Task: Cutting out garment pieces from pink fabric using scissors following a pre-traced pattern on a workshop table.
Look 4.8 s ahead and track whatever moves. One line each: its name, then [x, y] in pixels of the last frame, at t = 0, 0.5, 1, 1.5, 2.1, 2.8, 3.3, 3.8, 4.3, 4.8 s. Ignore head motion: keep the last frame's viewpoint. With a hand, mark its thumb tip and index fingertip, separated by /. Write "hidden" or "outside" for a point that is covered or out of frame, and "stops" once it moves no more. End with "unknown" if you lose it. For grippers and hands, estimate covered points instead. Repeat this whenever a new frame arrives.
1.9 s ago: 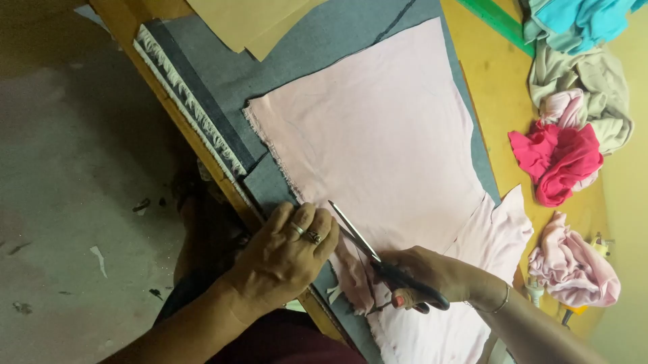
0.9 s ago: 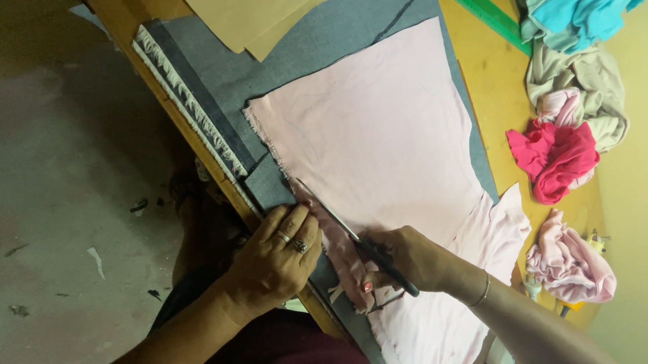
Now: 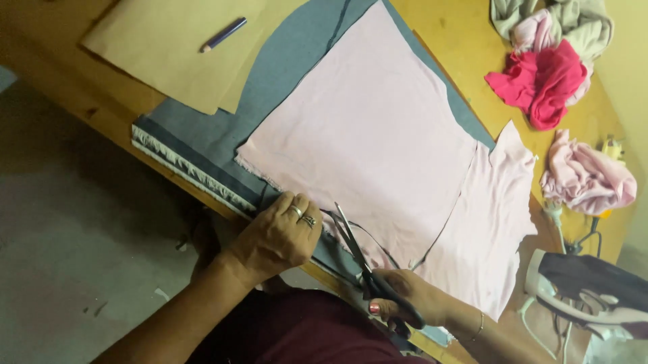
black-handled scissors: [367, 273] [335, 257] [343, 253] [344, 232] [342, 220] [338, 205] [348, 220] [333, 204] [331, 199] [341, 199]
narrow pink fabric strip: [332, 231] [321, 211] [321, 213] [316, 210] [316, 215] stops
left hand: [309, 206]/[309, 209] [315, 204]/[310, 201] [316, 203]/[307, 201] [313, 203]/[305, 199] [307, 202]/[300, 200] [293, 198]/[294, 197] [293, 195]/[290, 198] [303, 201]/[295, 199] [293, 197]/[291, 195] [293, 195]/[294, 191]
right hand: [368, 308]/[373, 301] [325, 281]/[336, 287] [331, 285]/[339, 284] [339, 267]/[348, 265] [339, 258]/[349, 248] [338, 246]/[352, 223] [355, 255]/[358, 248] [337, 236]/[341, 230] [332, 237]/[344, 221] [346, 241]/[360, 218]

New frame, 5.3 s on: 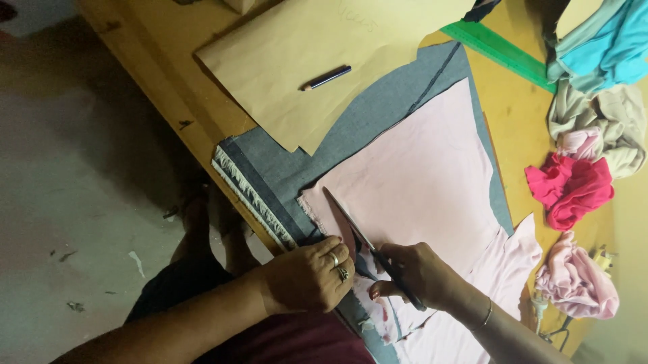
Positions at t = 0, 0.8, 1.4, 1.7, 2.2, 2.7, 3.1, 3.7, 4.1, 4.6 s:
black-handled scissors: [375, 253] [327, 263] [323, 249] [322, 245] [324, 235] [327, 235] [302, 234] [304, 197] [317, 186] [307, 192]
narrow pink fabric strip: [360, 285] [342, 253] [344, 252] [345, 251] [349, 244] [350, 241] [352, 237] [352, 237] [352, 237] [348, 231]
left hand: [347, 263]/[348, 259] [339, 192]/[320, 197] [340, 188]/[333, 184] [341, 185]/[337, 183] [345, 180]/[334, 181] [353, 183]/[338, 186] [377, 108]/[358, 129] [386, 142]/[372, 151] [402, 139]/[382, 147] [398, 139]/[387, 149]
right hand: [370, 294]/[382, 273] [311, 290]/[302, 299] [297, 263]/[299, 282] [294, 264]/[295, 285] [298, 245]/[290, 257] [308, 250]/[288, 245] [278, 237]/[258, 266] [295, 188]/[250, 196] [308, 167]/[269, 185] [289, 166]/[260, 204]

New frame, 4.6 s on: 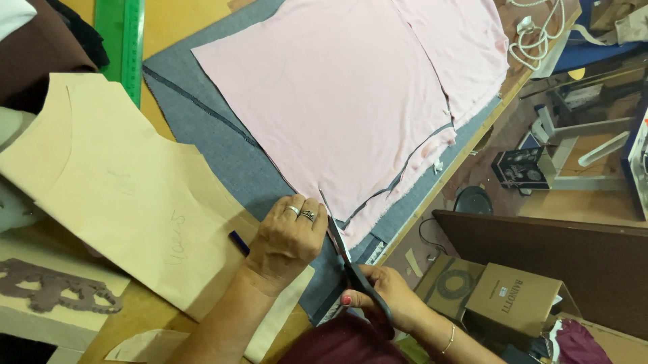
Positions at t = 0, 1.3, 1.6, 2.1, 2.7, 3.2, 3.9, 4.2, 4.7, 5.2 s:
black-handled scissors: [347, 263] [338, 232] [373, 273] [361, 245] [355, 245] [340, 218] [344, 219] [344, 213] [333, 194] [332, 190]
narrow pink fabric strip: [373, 210] [370, 208] [371, 211] [373, 211] [369, 214] [371, 207] [370, 207] [372, 202] [339, 229] [340, 230]
left hand: [308, 202]/[315, 207] [304, 202]/[309, 213] [310, 195]/[312, 211] [323, 199]/[323, 206] [321, 201]/[322, 208] [317, 201]/[318, 205] [309, 203]/[314, 198] [297, 199]/[305, 219] [304, 197]/[307, 213] [296, 201]/[303, 217]
right hand: [338, 297]/[358, 300] [330, 263]/[343, 265] [383, 310]/[381, 308] [370, 275]/[362, 276] [367, 274]/[357, 280] [339, 245]/[342, 251] [345, 251]/[356, 248] [357, 245]/[356, 246] [335, 220]/[344, 222] [343, 222]/[351, 221]

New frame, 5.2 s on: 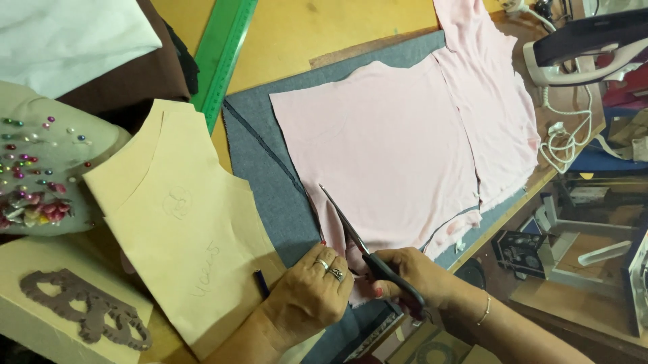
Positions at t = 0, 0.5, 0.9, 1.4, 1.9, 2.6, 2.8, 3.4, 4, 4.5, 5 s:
black-handled scissors: [366, 253] [358, 224] [358, 223] [353, 220] [375, 264] [430, 254] [421, 255] [456, 281] [494, 186] [390, 280] [367, 247]
narrow pink fabric strip: [359, 291] [366, 288] [365, 288] [366, 289] [365, 301] [355, 277] [339, 275] [370, 356] [363, 352] [361, 333] [346, 312]
left hand: [336, 261]/[337, 277] [331, 267]/[331, 285] [330, 265]/[334, 278] [335, 266]/[333, 282] [335, 270]/[336, 290] [333, 290]/[350, 306] [349, 298]/[362, 301] [358, 302]/[357, 309] [366, 276]/[385, 282] [304, 219]/[305, 215] [313, 217]/[301, 204]
right hand: [373, 291]/[375, 287] [369, 263]/[371, 257] [364, 261]/[362, 250] [359, 257]/[353, 244] [389, 308]/[380, 289] [424, 272]/[435, 242] [437, 269]/[436, 247] [441, 307]/[456, 282] [485, 206]/[502, 196] [396, 321]/[382, 291] [364, 283]/[373, 275]

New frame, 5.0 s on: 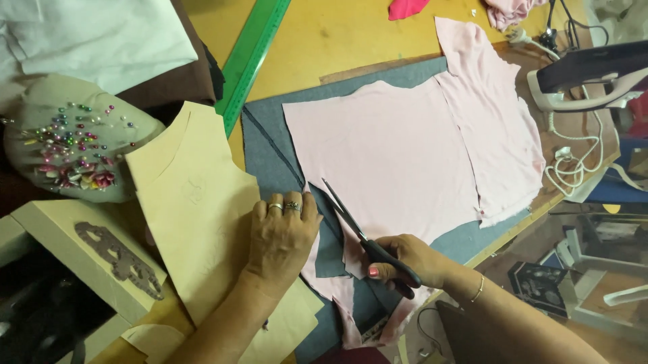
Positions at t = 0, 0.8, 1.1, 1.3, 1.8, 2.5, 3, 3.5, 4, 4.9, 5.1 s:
black-handled scissors: [364, 242] [365, 219] [366, 217] [365, 215] [357, 210] [379, 241] [330, 232] [322, 225] [318, 212] [314, 197] [312, 176]
narrow pink fabric strip: [340, 295] [332, 285] [329, 286] [327, 285] [326, 284] [333, 285] [321, 281] [314, 276] [315, 271] [332, 285] [332, 286]
left hand: [316, 209]/[306, 195] [305, 201]/[303, 191] [303, 200]/[300, 192] [301, 199]/[299, 193] [296, 196]/[297, 193] [300, 187]/[291, 209] [285, 156]/[297, 161] [287, 142]/[292, 164] [299, 142]/[302, 155] [294, 144]/[293, 164] [297, 155]/[292, 167]
right hand: [359, 273]/[370, 269] [362, 258]/[374, 245] [367, 254]/[380, 239] [369, 251]/[381, 237] [358, 246]/[371, 232] [377, 272]/[381, 273] [326, 257]/[331, 276] [312, 246]/[319, 274] [300, 233]/[320, 255] [306, 212]/[320, 242] [301, 186]/[304, 215]

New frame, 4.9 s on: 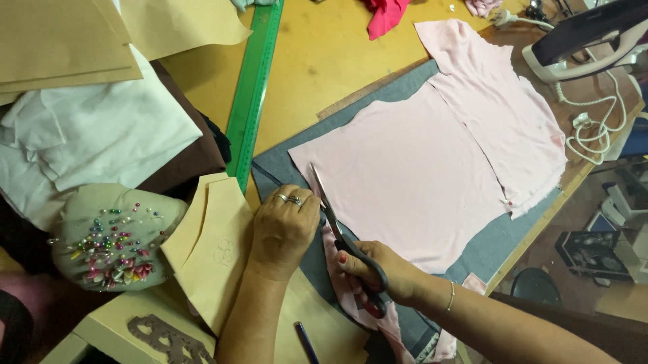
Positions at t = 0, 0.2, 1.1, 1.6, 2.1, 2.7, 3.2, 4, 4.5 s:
black-handled scissors: [338, 237] [332, 215] [457, 268] [453, 312] [584, 341] [543, 278] [513, 232] [536, 234] [477, 170]
pink fabric garment panel: [405, 179] [405, 179] [405, 179] [405, 179] [405, 179] [405, 179] [411, 189] [439, 213] [424, 222]
narrow pink fabric strip: [375, 318] [375, 317] [378, 317] [385, 345] outside outside outside hidden hidden
left hand: [308, 191]/[311, 211] [313, 199]/[310, 211] [324, 224]/[325, 224] [394, 339]/[401, 311] outside [515, 307]/[514, 304] [437, 274]/[439, 264] [472, 298]/[479, 310] [462, 216]/[439, 194]
right hand: [334, 254]/[354, 279] [323, 229]/[332, 254] [453, 309]/[453, 267] [465, 336]/[464, 309] outside/[556, 343] outside [523, 229]/[517, 210] [552, 224]/[537, 214] [496, 165]/[479, 145]

